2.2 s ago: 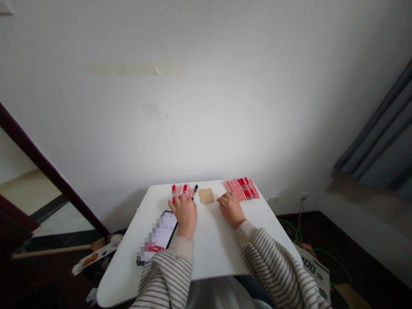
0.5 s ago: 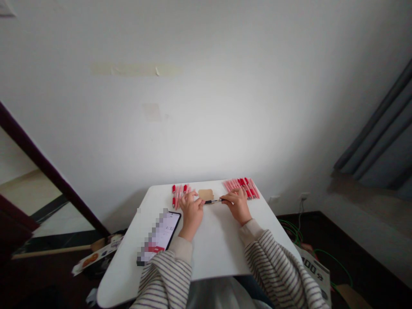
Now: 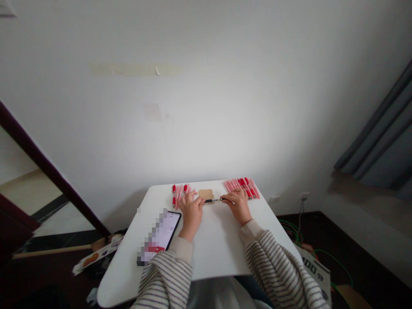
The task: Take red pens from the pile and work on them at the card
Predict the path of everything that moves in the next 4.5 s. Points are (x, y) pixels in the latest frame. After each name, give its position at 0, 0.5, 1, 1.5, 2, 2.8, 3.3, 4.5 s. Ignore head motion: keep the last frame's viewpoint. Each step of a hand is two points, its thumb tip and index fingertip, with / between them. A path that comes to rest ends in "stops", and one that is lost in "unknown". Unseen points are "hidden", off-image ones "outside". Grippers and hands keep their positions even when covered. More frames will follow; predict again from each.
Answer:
black pen: (216, 201) (218, 201) (218, 201) (218, 201) (228, 196) (228, 200) stops
black pen grip section: (208, 201) (209, 203) (210, 203) (209, 203) (207, 201) (198, 202) hidden hidden
left hand: (203, 201)/(203, 202) (204, 201)/(204, 203) (206, 202)/(205, 201) (205, 201)/(206, 209) (200, 200)/(201, 202) (196, 207)/(192, 204) (212, 208)/(212, 204) (212, 208)/(210, 209)
right hand: (223, 198)/(220, 197) (224, 198)/(221, 197) (224, 197)/(221, 197) (224, 197)/(221, 197) (230, 193)/(227, 193) (227, 199)/(224, 198) (225, 201)/(222, 200) (223, 202)/(223, 200)

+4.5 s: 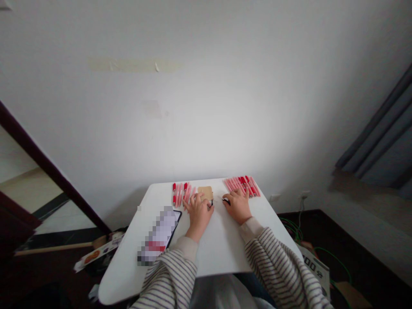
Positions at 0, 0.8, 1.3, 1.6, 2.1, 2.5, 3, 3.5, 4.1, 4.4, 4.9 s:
thin pen refill: hidden hidden (215, 201) (217, 198) (217, 200) (211, 203) (208, 209) (207, 212) stops
left hand: (212, 207)/(210, 207) (198, 203)/(195, 202) (206, 203)/(206, 200) (198, 202)/(198, 199) (197, 203)/(193, 201) (202, 208)/(203, 206) (201, 206)/(200, 206) (201, 206)/(201, 206) (207, 215)/(200, 201) (206, 215)/(199, 201) (204, 215)/(196, 201)
right hand: (223, 200)/(223, 199) (225, 197)/(224, 197) (221, 199)/(219, 200) (225, 196)/(224, 198) (224, 198)/(222, 199) (222, 197)/(220, 198) (216, 199)/(214, 199) (212, 200)/(207, 200) (218, 200)/(214, 198) (220, 199)/(217, 196) (225, 199)/(224, 193)

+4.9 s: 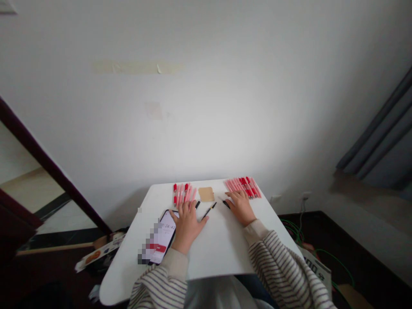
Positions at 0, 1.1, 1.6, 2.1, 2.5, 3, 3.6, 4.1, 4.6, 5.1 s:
thin pen refill: (206, 214) hidden (213, 207) (215, 203) (216, 204) (215, 202) (211, 200) (216, 202) (212, 207) (208, 211)
left hand: (205, 216)/(196, 202) (217, 207)/(218, 203) (215, 209)/(215, 207) (212, 206)/(213, 204) (214, 206)/(214, 204) (212, 205)/(212, 203) (208, 203)/(208, 202) (212, 204)/(211, 203) (210, 206)/(208, 201) (209, 211)/(207, 210)
right hand: (226, 200)/(225, 194) (225, 197)/(224, 196) (227, 196)/(226, 196) (224, 199)/(223, 200) (222, 201)/(220, 202) (224, 200)/(222, 195) (228, 197)/(226, 197) (224, 200)/(221, 200) (226, 197)/(223, 196) (230, 195)/(228, 193)

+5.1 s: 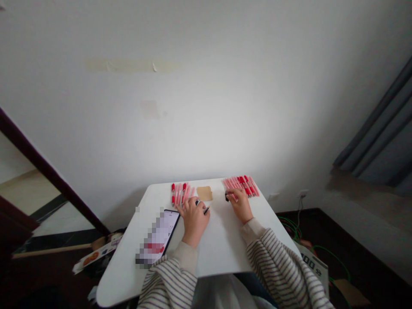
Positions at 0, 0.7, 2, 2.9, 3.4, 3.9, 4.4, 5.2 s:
black pen: (227, 197) (227, 197) (228, 197) (226, 198) (219, 200) (225, 196) stops
thin pen refill: (206, 210) (201, 208) hidden (208, 201) (212, 201) (216, 193) (216, 192) (215, 199)
left hand: (207, 211)/(205, 210) (200, 211)/(200, 211) (195, 209)/(197, 211) (200, 204)/(201, 205) (208, 201)/(209, 203) (198, 205)/(198, 202) (196, 206)/(196, 206) (200, 202)/(200, 202)
right hand: (228, 194)/(226, 192) (228, 194)/(226, 192) (226, 196)/(224, 195) (226, 197)/(222, 196) (220, 201)/(217, 199) (227, 196)/(224, 194) (227, 196)/(224, 194) (225, 197)/(222, 197)

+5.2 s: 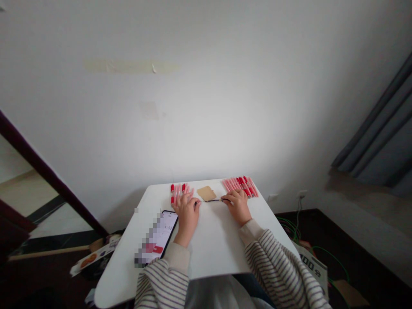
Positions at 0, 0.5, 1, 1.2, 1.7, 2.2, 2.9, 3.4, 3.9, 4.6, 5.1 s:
black pen: (223, 200) (223, 200) (219, 202) (219, 202) (223, 198) (223, 197) (223, 199) (222, 199) (213, 202) stops
black pen grip section: hidden hidden hidden hidden (193, 203) (192, 199) (196, 198) (197, 198) (205, 202) stops
left hand: (199, 203)/(199, 203) (199, 203)/(200, 203) (201, 205)/(203, 204) (200, 203)/(202, 203) (196, 207)/(192, 203) (190, 203)/(189, 200) (191, 201)/(192, 197) (192, 202)/(193, 198) (200, 203)/(201, 200) stops

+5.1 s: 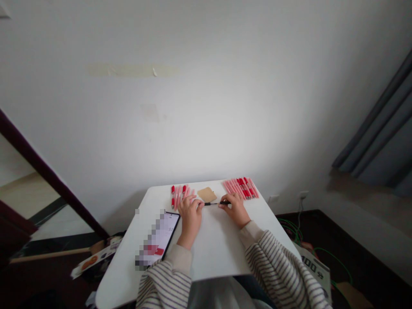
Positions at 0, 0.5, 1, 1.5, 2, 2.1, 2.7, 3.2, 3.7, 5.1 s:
black pen: (216, 203) (215, 204) (217, 203) (216, 202) (217, 201) (218, 201) (235, 199) (234, 200) (224, 198) (225, 200)
black pen grip section: (207, 204) (208, 204) (207, 203) (207, 204) (208, 203) (209, 203) (227, 206) (228, 206) (216, 200) (218, 205)
small brown card: (207, 195) (207, 195) (207, 195) (207, 195) (207, 195) (207, 195) (205, 194) (206, 200) stops
left hand: (202, 203)/(202, 204) (204, 204)/(204, 203) (202, 203)/(202, 203) (201, 202)/(201, 204) (203, 203)/(202, 204) (204, 204)/(202, 204) (212, 214)/(209, 201) (208, 213)/(209, 207) stops
right hand: (218, 204)/(220, 201) (221, 200)/(221, 204) (219, 202)/(221, 198) (221, 201)/(220, 198) (221, 200)/(222, 200) (222, 201)/(224, 199) (246, 186)/(242, 191) (243, 186)/(236, 189) (228, 195)/(224, 197) (218, 202)/(218, 205)

